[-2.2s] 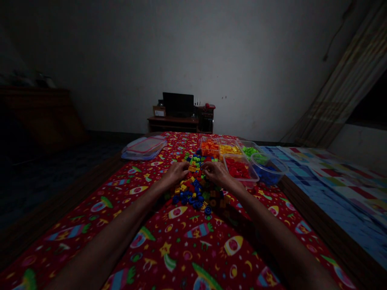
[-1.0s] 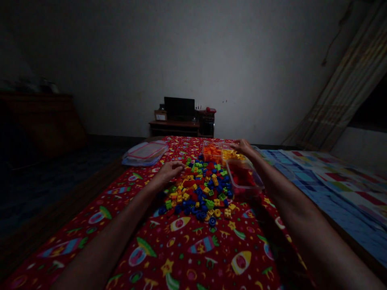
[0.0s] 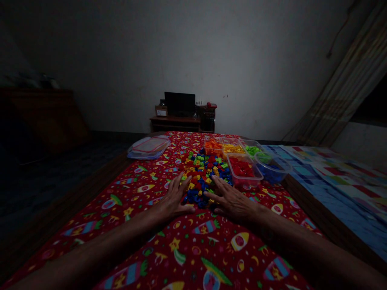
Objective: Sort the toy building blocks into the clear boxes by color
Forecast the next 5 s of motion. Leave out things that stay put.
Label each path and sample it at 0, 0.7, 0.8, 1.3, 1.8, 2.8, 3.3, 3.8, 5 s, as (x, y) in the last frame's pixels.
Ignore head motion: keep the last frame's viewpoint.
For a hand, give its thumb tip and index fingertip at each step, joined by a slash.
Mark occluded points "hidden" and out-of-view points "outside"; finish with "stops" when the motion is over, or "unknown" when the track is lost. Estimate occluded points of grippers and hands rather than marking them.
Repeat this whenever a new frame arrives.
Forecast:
yellow building blocks: hidden hidden hidden hidden hidden hidden (201, 179) (195, 176) (199, 168)
left hand: (193, 209)/(191, 178) (200, 161)/(201, 157) (198, 159)/(199, 157) (197, 173)/(195, 172) (189, 172)/(190, 173) (193, 178)/(191, 179) (198, 182)/(199, 177) (193, 178)/(196, 177) (204, 171)/(200, 162)
right hand: (216, 210)/(206, 194) (213, 164)/(208, 160) (217, 163)/(212, 161) (215, 171)/(215, 171) (215, 166)/(210, 166) (212, 166)/(208, 163) (218, 162)/(212, 161) (215, 164)/(208, 163) (202, 177)/(196, 172)

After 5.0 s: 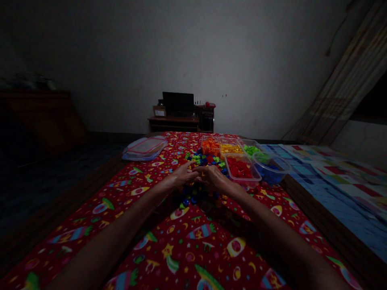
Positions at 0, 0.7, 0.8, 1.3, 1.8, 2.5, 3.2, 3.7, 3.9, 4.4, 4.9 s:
yellow building blocks: (195, 170) (228, 147) (231, 143) hidden hidden hidden hidden hidden hidden hidden hidden
yellow building block: hidden hidden hidden hidden hidden hidden hidden (193, 172) (197, 171) (198, 168) (208, 160)
left hand: (201, 173)/(197, 163) (183, 155)/(184, 154) (182, 156)/(182, 155) (178, 167)/(182, 165) (181, 171)/(182, 170) (173, 174)/(179, 173) (190, 176)/(191, 168) (195, 166)/(197, 168) (177, 169)/(178, 167) (183, 170)/(181, 173) (197, 169)/(195, 165)
right hand: (198, 180)/(192, 174) (226, 147)/(225, 146) (229, 143)/(229, 143) (208, 156)/(206, 159) (208, 170)/(204, 170) (209, 166)/(203, 166) (203, 171)/(198, 167) (196, 176)/(190, 168) (199, 171)/(197, 163) (199, 172)/(196, 164) (207, 164)/(205, 158)

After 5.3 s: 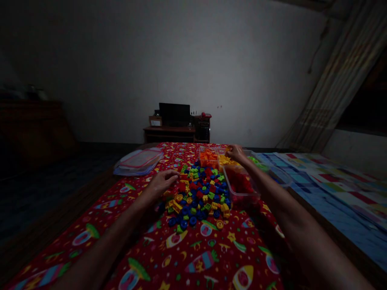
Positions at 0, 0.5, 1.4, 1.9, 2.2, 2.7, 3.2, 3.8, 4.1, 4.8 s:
red building blocks: hidden hidden hidden (197, 183) (198, 185) (199, 180) (236, 173) hidden hidden hidden
left hand: (180, 177)/(180, 178) (183, 191)/(189, 185) (181, 189)/(184, 186) (196, 187)/(195, 185) (199, 184)/(196, 190) (196, 175)/(193, 170) (172, 179)/(174, 178) (181, 200)/(185, 195) (187, 208)/(191, 204) (194, 201)/(195, 196)
right hand: (227, 154)/(226, 151) (207, 174)/(203, 175) (200, 191)/(203, 196) (199, 188)/(196, 182) (200, 188)/(195, 182) (202, 185)/(196, 178) (236, 173)/(235, 167) (211, 198)/(211, 194) (214, 192)/(210, 184) (207, 197)/(206, 194)

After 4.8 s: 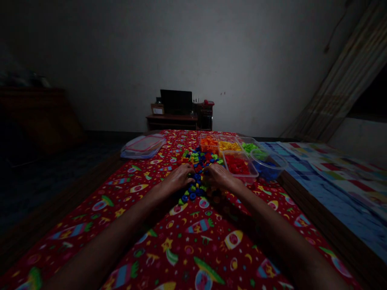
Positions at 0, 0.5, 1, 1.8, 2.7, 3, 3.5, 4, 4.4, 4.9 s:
blue building block: hidden hidden hidden (211, 158) (198, 168) (225, 150) hidden hidden hidden hidden
left hand: (194, 181)/(195, 177) (194, 173)/(192, 174) (198, 169)/(194, 176) (191, 175)/(192, 174) (200, 169)/(201, 164) (192, 165)/(195, 163) (222, 203)/(226, 198) (207, 185)/(208, 183) (194, 172)/(197, 169) (194, 189)/(199, 186)
right hand: (205, 177)/(205, 175) (207, 173)/(205, 173) (195, 173)/(192, 167) (210, 150)/(210, 158) (198, 165)/(199, 170) (223, 150)/(224, 153) (262, 148)/(262, 146) (221, 164)/(215, 163) (216, 172)/(210, 171) (210, 164)/(208, 163)

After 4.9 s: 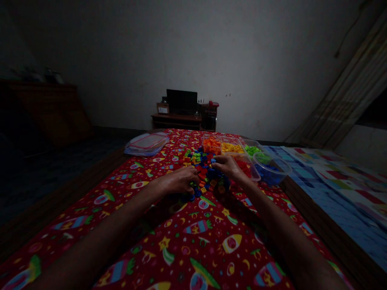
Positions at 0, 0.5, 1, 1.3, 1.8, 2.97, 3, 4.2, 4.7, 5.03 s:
blue building block: (213, 161) (213, 163) (203, 168) (244, 147) hidden hidden hidden hidden hidden hidden
green building blocks: hidden hidden hidden hidden hidden hidden hidden (188, 161) (196, 166) (197, 168)
left hand: (195, 189)/(199, 186) (198, 170)/(195, 171) (202, 171)/(197, 175) (197, 165)/(193, 171) (202, 179)/(203, 181) (191, 188)/(194, 184) (191, 186)/(193, 184) (187, 162)/(190, 160) (197, 164)/(196, 160) (199, 165)/(195, 155)
right hand: (212, 165)/(210, 164) (209, 164)/(211, 164) (203, 166)/(205, 168) (243, 147)/(241, 148) (249, 147)/(246, 147) (209, 177)/(204, 174) (207, 178)/(203, 175) (198, 175)/(195, 176) (196, 171)/(191, 164) (195, 172)/(191, 170)

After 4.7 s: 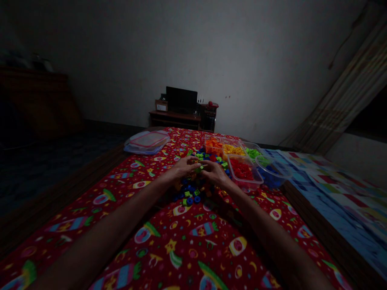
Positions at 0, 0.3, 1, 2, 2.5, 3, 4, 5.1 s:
green building blocks: (201, 167) (201, 169) hidden (256, 146) hidden hidden hidden hidden
left hand: (202, 165)/(200, 161) (204, 166)/(199, 156) (195, 159)/(194, 158) (191, 160)/(190, 162) (187, 160)/(187, 162) (190, 168)/(192, 167) (195, 176)/(198, 172) (201, 173)/(203, 166)
right hand: (200, 172)/(195, 164) (200, 173)/(196, 171) (203, 181)/(201, 183) (255, 147)/(253, 146) (244, 143)/(241, 143) unknown

